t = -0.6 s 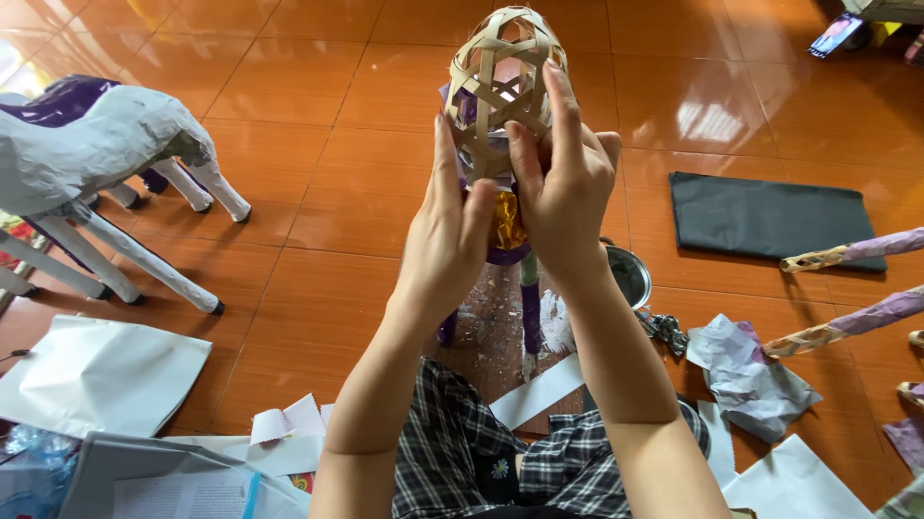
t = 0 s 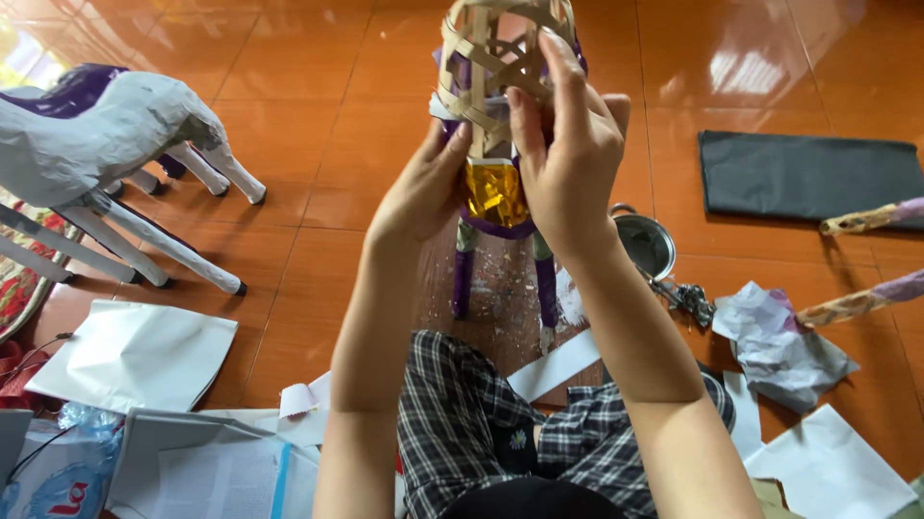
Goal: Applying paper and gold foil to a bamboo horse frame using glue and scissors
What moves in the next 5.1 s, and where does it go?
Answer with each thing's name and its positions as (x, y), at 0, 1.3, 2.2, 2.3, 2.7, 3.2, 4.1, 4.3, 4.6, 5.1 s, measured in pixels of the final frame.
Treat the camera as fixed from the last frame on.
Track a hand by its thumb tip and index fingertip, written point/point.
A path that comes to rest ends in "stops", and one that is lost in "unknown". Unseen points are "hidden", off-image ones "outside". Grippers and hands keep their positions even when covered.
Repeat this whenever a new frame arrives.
white paper strip: (553, 366) (553, 366) (574, 375) (570, 375) (500, 380) (505, 354) (510, 335) (510, 338) (512, 341) (513, 349)
thin glue brush: hidden hidden hidden (610, 309) (613, 331) (511, 346) (516, 403) (545, 400) (517, 324) hidden
left hand: (466, 127)/(483, 100) (391, 287)/(397, 261) (535, 393)/(535, 386) (533, 385)/(532, 377) (497, 374)/(485, 370) (509, 379)/(495, 377) (503, 360)/(501, 370) (504, 364)/(502, 373) (506, 364)/(505, 373) (510, 371)/(512, 378)

